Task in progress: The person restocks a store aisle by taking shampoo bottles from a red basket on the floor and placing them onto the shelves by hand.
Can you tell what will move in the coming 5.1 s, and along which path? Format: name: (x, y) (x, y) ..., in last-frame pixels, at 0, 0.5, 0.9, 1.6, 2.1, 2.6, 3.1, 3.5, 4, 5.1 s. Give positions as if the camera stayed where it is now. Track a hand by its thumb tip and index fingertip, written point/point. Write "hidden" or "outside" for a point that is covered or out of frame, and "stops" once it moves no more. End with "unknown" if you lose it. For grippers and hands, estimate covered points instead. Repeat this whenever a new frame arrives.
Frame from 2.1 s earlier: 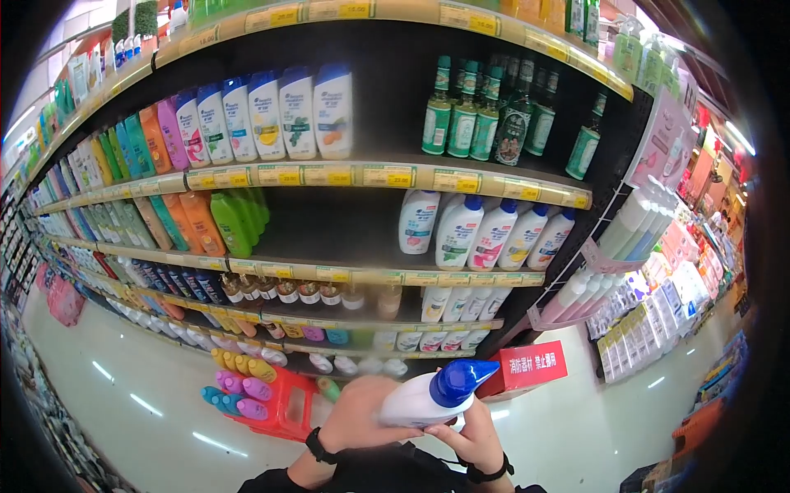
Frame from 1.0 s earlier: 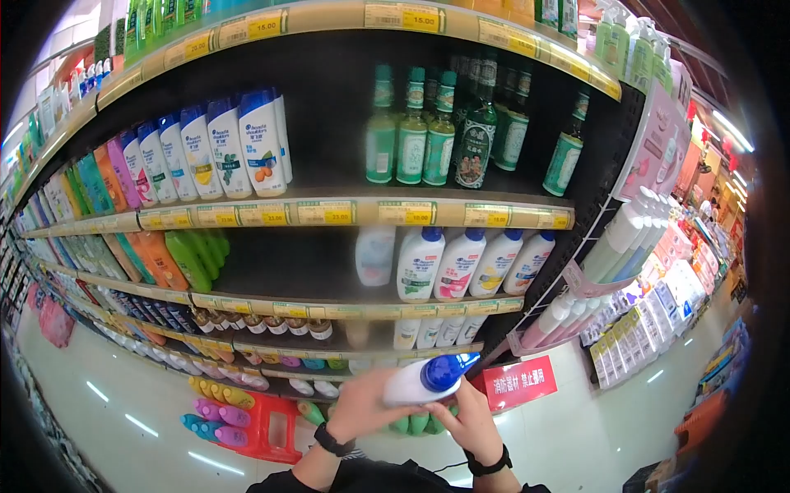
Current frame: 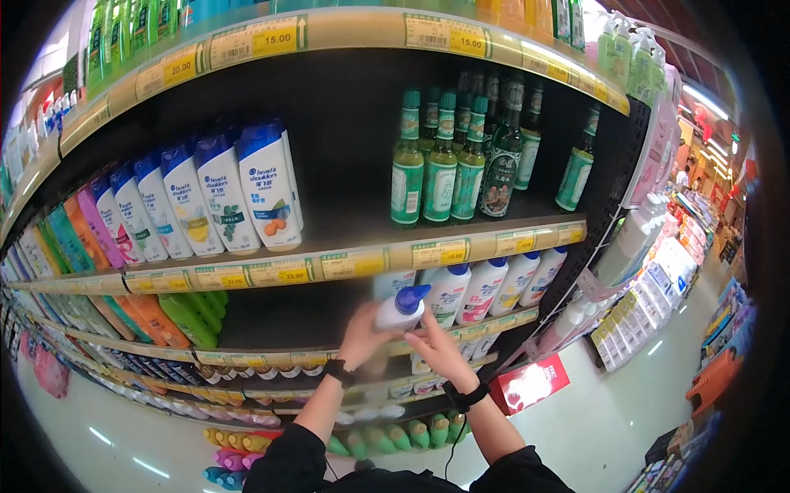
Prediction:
pink shampoo bottle: (235, 481) (235, 481) (235, 481) (235, 481) (235, 481) (235, 481) (235, 481) (235, 481) (235, 481) (260, 488)
left hand: (400, 333)/(391, 306) (397, 323)/(375, 299) (398, 415)/(376, 380) outside/(348, 491) outside outside unknown
right hand: (409, 338)/(419, 300) (416, 355)/(426, 314) (480, 410)/(481, 377) (482, 450)/(476, 437) (407, 475)/(399, 466) outside outside outside outside (267, 491)/(253, 483)

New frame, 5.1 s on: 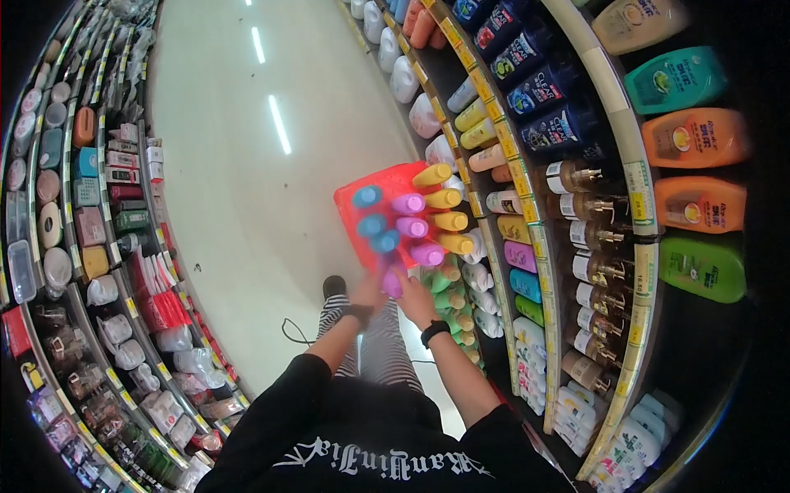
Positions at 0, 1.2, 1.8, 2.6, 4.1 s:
pink shampoo bottle: (393, 280) (375, 320) (317, 458) outside (677, 383)
left hand: (390, 294)/(383, 262) (371, 329)/(372, 294) (324, 466)/(339, 430) outside (632, 425)/(684, 370)
right hand: (395, 295)/(396, 268) (380, 336)/(383, 318) outside outside (661, 397)/(683, 384)

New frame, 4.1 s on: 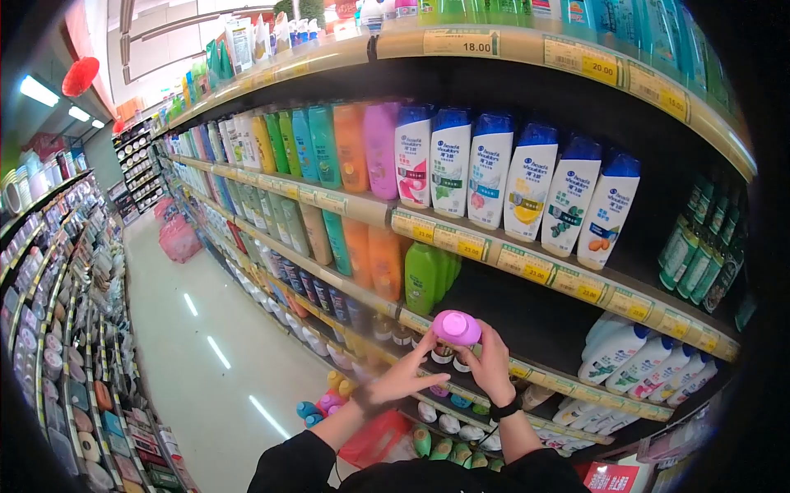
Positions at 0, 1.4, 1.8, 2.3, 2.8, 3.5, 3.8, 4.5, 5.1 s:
pink shampoo bottle: (456, 330) (464, 295) (467, 290) (471, 283) (471, 282) (471, 275) stops
pink shampoo bottle: (333, 416) (333, 416) (333, 416) (333, 416) (333, 416) (333, 416) (333, 416) (333, 416) (348, 425)
left hand: (446, 379)/(435, 324) (456, 320)/(447, 291) (464, 308)/(454, 287) (475, 293)/(461, 270) (476, 303)/(466, 283) (395, 346)/(380, 324) (318, 387)/(307, 369) (348, 428)/(346, 427) (363, 438)/(354, 426)
right hand: (459, 347)/(473, 322) (464, 330)/(478, 305) (466, 323)/(479, 297) (469, 308)/(484, 284) (470, 311)/(479, 288) (407, 342)/(403, 332) (352, 368)/(348, 363) (362, 420)/(355, 411) (360, 436)/(355, 423)

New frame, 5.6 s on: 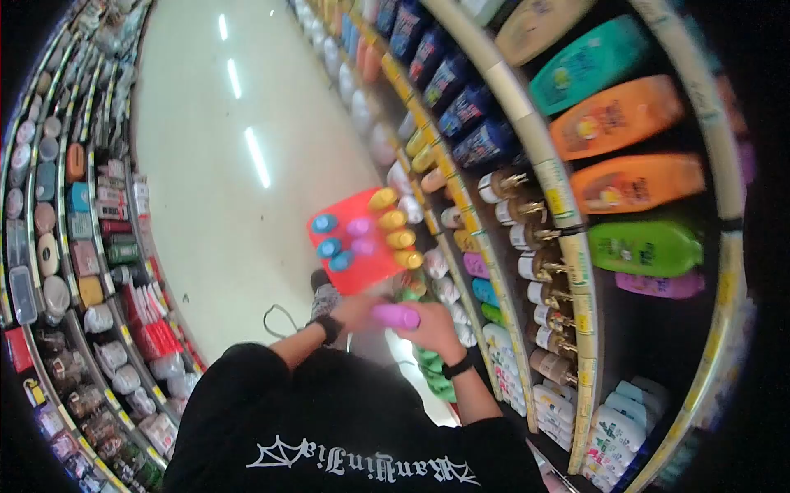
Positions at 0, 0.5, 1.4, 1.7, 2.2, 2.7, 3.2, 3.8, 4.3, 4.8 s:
pink shampoo bottle: (394, 317) (500, 388) (648, 367) (656, 336) (655, 314) (652, 308) (652, 308) (650, 293) (647, 285) (652, 293)
left hand: (384, 327)/(386, 303) (454, 377)/(467, 341) (621, 368)/(642, 331) (632, 344)/(652, 305) (618, 329)/(648, 286) (624, 338)/(643, 285) (622, 357)/(651, 302) (628, 333)/(640, 273) (632, 323)/(644, 270) (620, 336)/(631, 280)
right hand: (395, 329)/(401, 308) (487, 386)/(516, 340) (613, 370)/(635, 351) (625, 335)/(642, 327) (623, 323)/(640, 313) (616, 312)/(636, 309) (600, 320)/(624, 308) (614, 313)/(628, 296) (605, 309)/(622, 294) (624, 331)/(626, 324)

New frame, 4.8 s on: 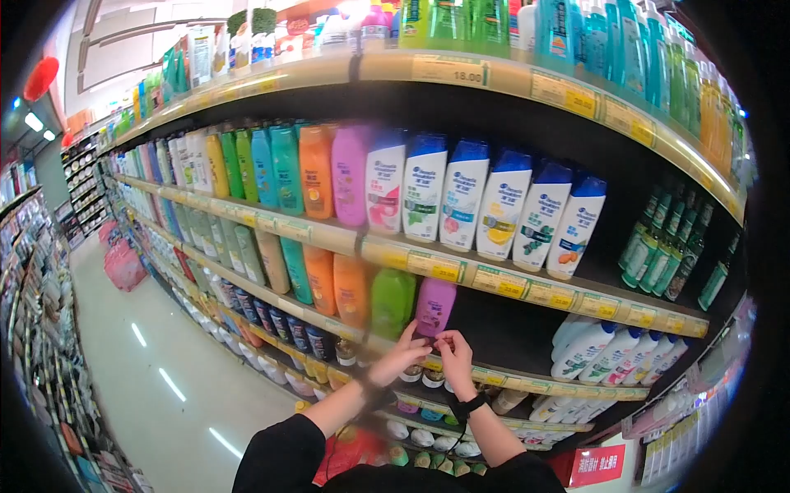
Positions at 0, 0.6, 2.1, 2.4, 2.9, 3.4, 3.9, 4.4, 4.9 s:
pink shampoo bottle: hidden hidden (316, 443) (316, 443) (317, 447) (312, 443) (336, 459) (354, 451) (379, 407)
left hand: (427, 346)/(414, 318) (321, 371)/(324, 370) (306, 441)/(306, 437) (324, 442)/(310, 437) (336, 450)/(322, 443) (326, 447)/(320, 441) (342, 464)/(333, 450) (359, 464)/(356, 448) (385, 421)/(377, 401)
right hand: (439, 339)/(438, 335) (340, 358)/(336, 359) (316, 435)/(311, 426) (314, 440)/(305, 433) (325, 445)/(319, 441) (318, 444)/(315, 440) (333, 452)/(334, 447) (354, 446)/(353, 433) (380, 412)/(378, 391)

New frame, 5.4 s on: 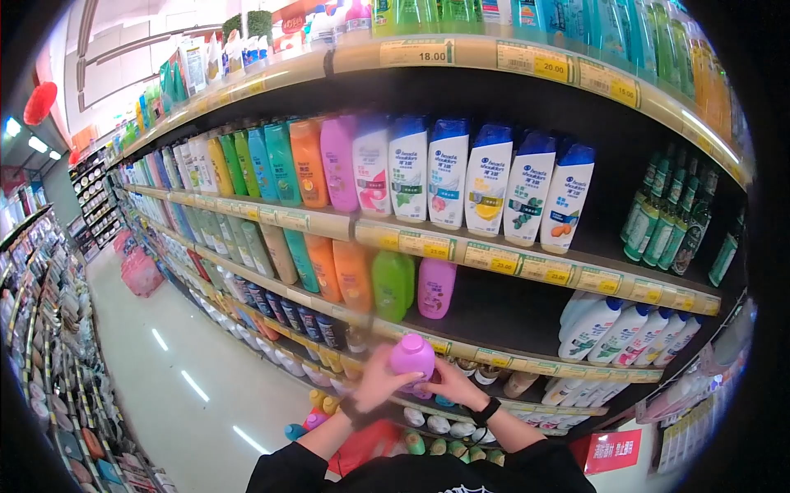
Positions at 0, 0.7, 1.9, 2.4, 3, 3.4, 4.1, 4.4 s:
pink shampoo bottle: (412, 362) (434, 308) (433, 295) stops
left hand: (418, 374)/(408, 350) (438, 327)/(421, 291) (437, 350)/(423, 310) (437, 356)/(428, 323) (322, 376)/(317, 360) (275, 398)/(272, 396) (311, 422)/(312, 418) (318, 424)/(317, 422)
right hand: (418, 387)/(418, 359) (437, 326)/(446, 305) (437, 326)/(446, 315) (436, 327)/(447, 318) (395, 353)/(402, 331) (345, 378)/(342, 364) (310, 413)/(303, 401) (319, 425)/(310, 414)

